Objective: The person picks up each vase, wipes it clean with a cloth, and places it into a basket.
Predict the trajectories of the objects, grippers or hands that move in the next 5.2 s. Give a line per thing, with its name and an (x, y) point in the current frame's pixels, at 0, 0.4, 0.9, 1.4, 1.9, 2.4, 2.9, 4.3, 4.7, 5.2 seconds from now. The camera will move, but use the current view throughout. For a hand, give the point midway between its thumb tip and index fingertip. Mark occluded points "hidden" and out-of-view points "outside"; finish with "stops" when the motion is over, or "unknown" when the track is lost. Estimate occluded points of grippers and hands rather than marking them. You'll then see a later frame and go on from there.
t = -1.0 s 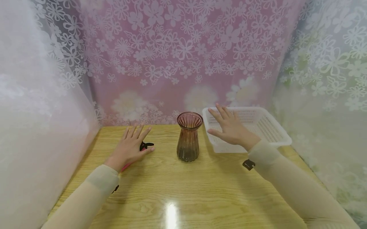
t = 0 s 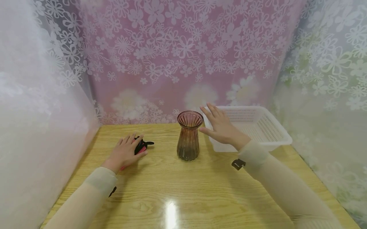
pink and black cloth: (134, 153) (134, 153) (132, 151) (132, 151) (133, 150) (134, 150) (133, 150) (139, 149) (138, 148) (141, 145)
left hand: (149, 143) (147, 144) (144, 146) (143, 147) (142, 147) (142, 147) (141, 147) (145, 145) stops
right hand: (203, 117) (201, 116) (198, 114) (196, 115) (195, 117) stops

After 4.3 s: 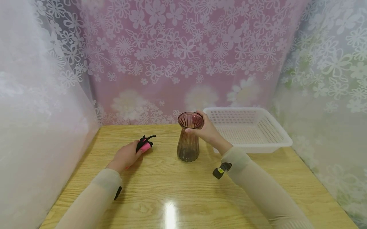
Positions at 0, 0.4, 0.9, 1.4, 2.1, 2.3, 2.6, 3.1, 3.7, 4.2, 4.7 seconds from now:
pink and black cloth: (139, 150) (139, 149) (141, 146) (145, 142) (151, 137) (153, 133) (158, 128) (163, 123) (172, 123) (175, 125) (176, 126)
left hand: (145, 146) (144, 145) (145, 143) (149, 138) (155, 131) (157, 128) (161, 122) (166, 118) (175, 119) (179, 119) (181, 119)

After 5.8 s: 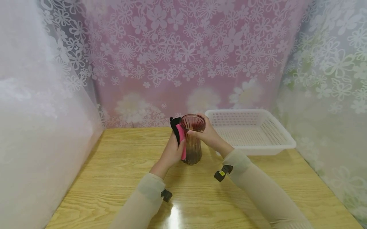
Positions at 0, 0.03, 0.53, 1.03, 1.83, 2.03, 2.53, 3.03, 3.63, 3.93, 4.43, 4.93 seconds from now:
pink and black cloth: (180, 137) (180, 137) (180, 141) (179, 145) (179, 147) (179, 147) (178, 146) (176, 144) (173, 141) (171, 136) (170, 131) (174, 127)
left hand: (187, 131) (187, 131) (187, 135) (185, 138) (184, 140) (183, 140) (181, 141) (177, 139) (174, 136) (172, 132) (172, 126) (176, 123)

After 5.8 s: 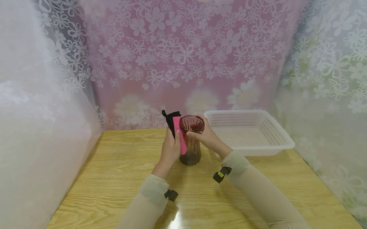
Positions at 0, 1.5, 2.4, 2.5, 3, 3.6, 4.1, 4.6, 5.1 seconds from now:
pink and black cloth: (177, 131) (180, 139) (179, 143) (179, 144) (178, 147) (177, 150) (176, 151) (174, 151) (172, 146)
left hand: (180, 126) (183, 133) (182, 138) (182, 139) (182, 141) (180, 146) (179, 147) (175, 147) (173, 142)

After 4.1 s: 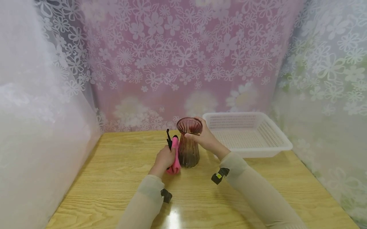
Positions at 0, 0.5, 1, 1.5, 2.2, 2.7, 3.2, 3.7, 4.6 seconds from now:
pink and black cloth: (174, 153) (172, 152) (170, 147) (168, 139) (171, 133) (174, 133) (176, 132) (177, 135) (178, 145)
left hand: (177, 149) (174, 148) (171, 143) (169, 137) (172, 130) (175, 127) (178, 126) (179, 127) (180, 136)

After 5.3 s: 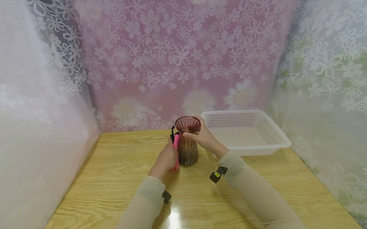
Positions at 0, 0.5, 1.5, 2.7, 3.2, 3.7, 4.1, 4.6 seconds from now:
pink and black cloth: (176, 149) (175, 153) (173, 153) (169, 149) (167, 136) (169, 129) (171, 128) (174, 129)
left hand: (178, 141) (178, 144) (174, 145) (170, 139) (166, 129) (169, 122) (171, 122) (173, 124)

